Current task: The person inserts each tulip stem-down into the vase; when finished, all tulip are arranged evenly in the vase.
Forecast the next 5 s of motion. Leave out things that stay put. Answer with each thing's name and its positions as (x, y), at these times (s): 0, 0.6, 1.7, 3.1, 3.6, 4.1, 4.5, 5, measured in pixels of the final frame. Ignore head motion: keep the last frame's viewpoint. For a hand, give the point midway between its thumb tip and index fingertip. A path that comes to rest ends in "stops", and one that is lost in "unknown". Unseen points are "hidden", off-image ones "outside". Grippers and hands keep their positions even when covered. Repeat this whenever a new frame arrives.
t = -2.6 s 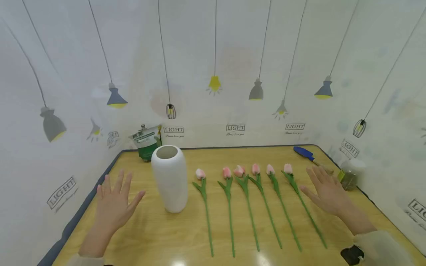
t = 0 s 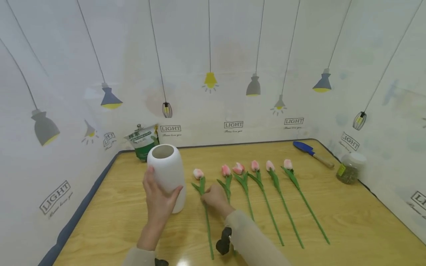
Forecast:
pale pink tulip: (205, 202) (202, 162) (174, 125) (154, 139) stops
pink tulip: (228, 198) (228, 198) (228, 198) (228, 198) (226, 199) (228, 201) (227, 198) (204, 135)
right hand: (207, 196) (202, 155) (177, 124) (217, 179) (230, 191) (228, 191) (225, 186) (207, 129)

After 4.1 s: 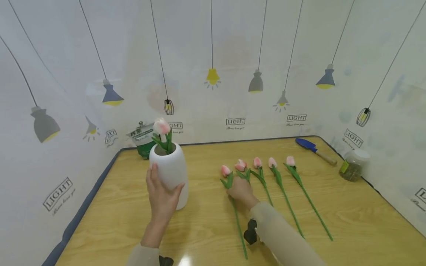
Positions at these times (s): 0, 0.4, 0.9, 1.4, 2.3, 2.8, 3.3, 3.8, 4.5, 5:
pink tulip: (232, 198) (231, 195) (209, 133) (191, 89) (170, 141) (164, 145) stops
pink tulip: (246, 175) (246, 175) (246, 175) (246, 175) (246, 175) (246, 175) (250, 190) (246, 188) (207, 94) (183, 119)
right hand: (230, 188) (228, 183) (210, 126) (199, 84) (178, 145) (211, 158) (249, 184) (244, 181) (210, 91) (183, 121)

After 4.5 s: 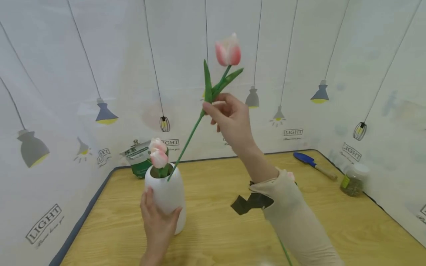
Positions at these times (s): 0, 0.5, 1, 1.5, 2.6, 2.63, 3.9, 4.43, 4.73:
pink tulip: (204, 112) (178, 137) (167, 163) (167, 161) (167, 161) (167, 161) (167, 161) hidden hidden
pink tulip: (273, 213) (273, 213) (273, 213) (273, 213) (252, 190) (250, 186) (194, 106) (179, 135) (188, 102)
right hand: (207, 108) (179, 138) (174, 168) (242, 170) (248, 177) (246, 173) (195, 104) (180, 132) (187, 103)

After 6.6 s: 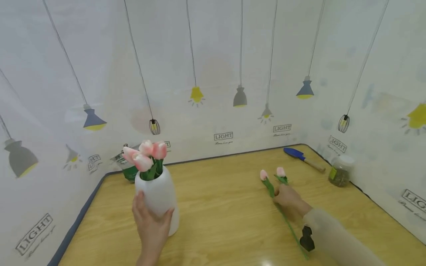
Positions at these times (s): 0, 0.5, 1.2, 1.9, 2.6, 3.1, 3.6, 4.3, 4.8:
pale pink tulip: (275, 199) (216, 153) (167, 109) (153, 153) (151, 164) (155, 159) stops
pink tulip: (284, 180) (284, 180) (284, 180) (284, 180) (284, 180) (284, 180) (275, 193) (184, 112) (154, 116)
right hand: (272, 197) (218, 146) (172, 103) (157, 152) (157, 170) (252, 182) (281, 191) (200, 106) (165, 112)

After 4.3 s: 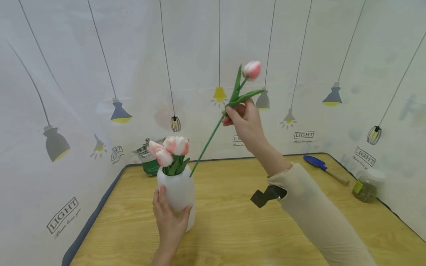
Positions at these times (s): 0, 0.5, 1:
pink tulip: (226, 113) (193, 115) (188, 159)
right hand: (229, 107) (193, 110) (187, 160)

